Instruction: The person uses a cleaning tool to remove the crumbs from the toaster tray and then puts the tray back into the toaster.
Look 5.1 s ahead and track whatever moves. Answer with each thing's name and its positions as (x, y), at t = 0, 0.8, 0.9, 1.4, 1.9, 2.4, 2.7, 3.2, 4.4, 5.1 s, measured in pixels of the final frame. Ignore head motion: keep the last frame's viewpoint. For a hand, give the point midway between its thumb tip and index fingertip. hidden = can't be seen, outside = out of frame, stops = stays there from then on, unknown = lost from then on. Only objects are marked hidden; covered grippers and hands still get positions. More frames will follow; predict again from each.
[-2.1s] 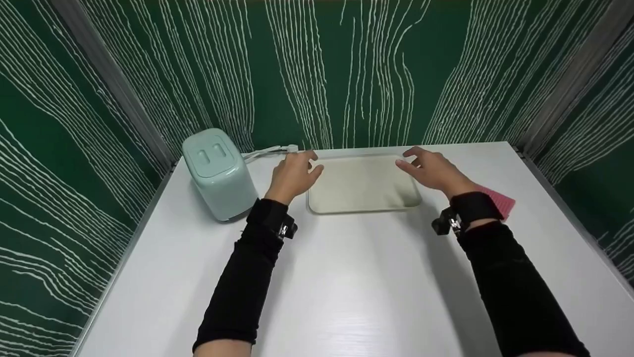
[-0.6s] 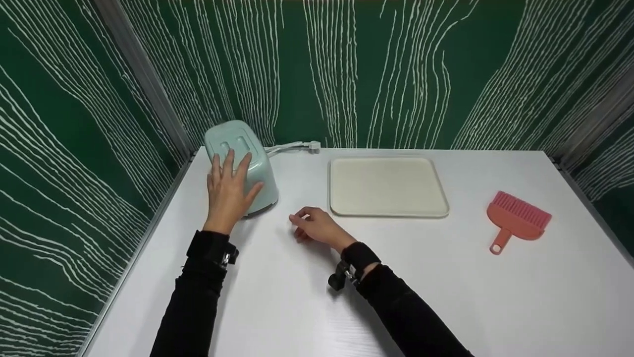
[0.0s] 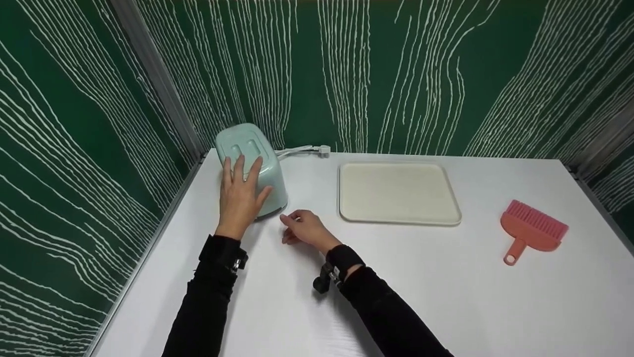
right hand: (295, 219) (283, 216) (282, 214) (279, 212) (278, 211) (278, 212) (279, 212) (279, 213) (279, 215) (283, 218)

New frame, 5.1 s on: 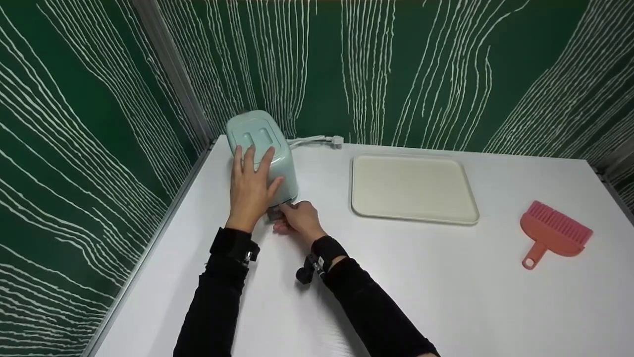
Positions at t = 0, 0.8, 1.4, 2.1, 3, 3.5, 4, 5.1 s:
gray metal toaster crumb tray: (276, 211) (278, 212) (278, 213) (281, 214) (283, 217) (286, 218) (287, 221) (290, 225)
right hand: (294, 210) (295, 209) (294, 210) (294, 213) (300, 218) (302, 222) (305, 226) (312, 232)

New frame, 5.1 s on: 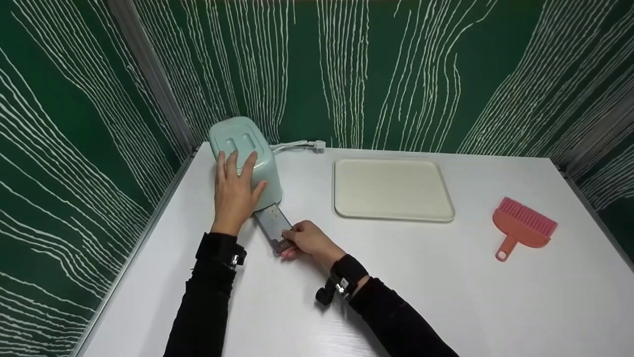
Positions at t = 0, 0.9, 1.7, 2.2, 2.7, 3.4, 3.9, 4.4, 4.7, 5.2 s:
gray metal toaster crumb tray: (274, 228) (278, 230) (283, 233) (293, 234) (310, 227) (336, 207) (353, 196) (361, 191) stops
left hand: (274, 165) (274, 165) (274, 166) (274, 165) (273, 165) (293, 176) (350, 201) (371, 212) (376, 211) (377, 207)
right hand: (296, 234) (302, 241) (309, 247) (318, 250) (335, 242) (358, 227) (370, 216) (376, 211) stops

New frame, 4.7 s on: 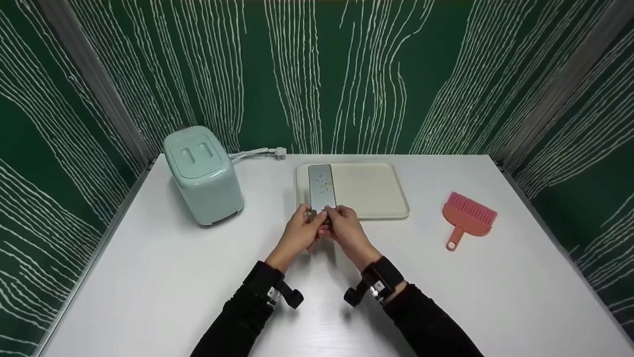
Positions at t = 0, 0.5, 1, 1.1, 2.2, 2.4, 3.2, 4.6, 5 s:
right hand: (337, 209) (339, 210) (336, 206) (335, 206) (340, 210) (348, 210) (397, 208) (479, 235) (486, 234)

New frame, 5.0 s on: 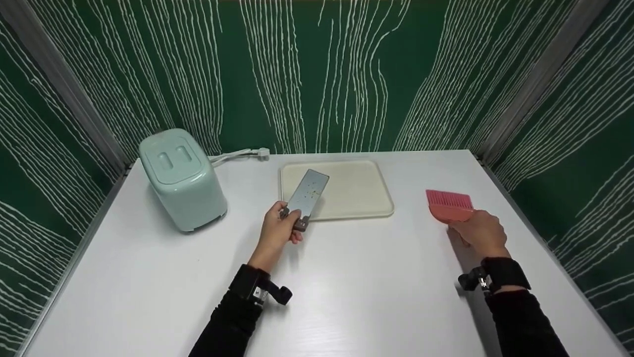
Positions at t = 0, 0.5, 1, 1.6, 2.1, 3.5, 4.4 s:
pink and orange hand brush: (451, 210) (451, 211) (453, 205) (431, 187) (397, 177) (333, 189) (338, 183)
left hand: (311, 208) (311, 209) (312, 211) (316, 209) (320, 208) (327, 206) (319, 194)
right hand: (468, 228) (466, 226) (474, 220) (451, 205) (419, 195) (362, 204) (366, 197)

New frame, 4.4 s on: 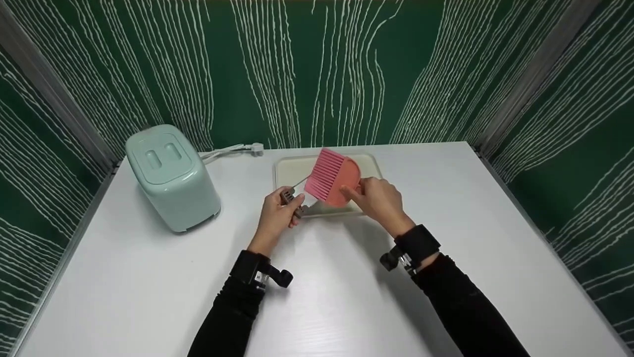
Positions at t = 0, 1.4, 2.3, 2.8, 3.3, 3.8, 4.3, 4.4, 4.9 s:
pink and orange hand brush: (336, 179) (342, 177) (347, 177) (351, 178) (354, 180) (360, 179) (358, 178) (353, 181) (335, 188)
right hand: (364, 193) (369, 192) (370, 192) (375, 192) (380, 193) (385, 193) (383, 196) (379, 197) (362, 202)

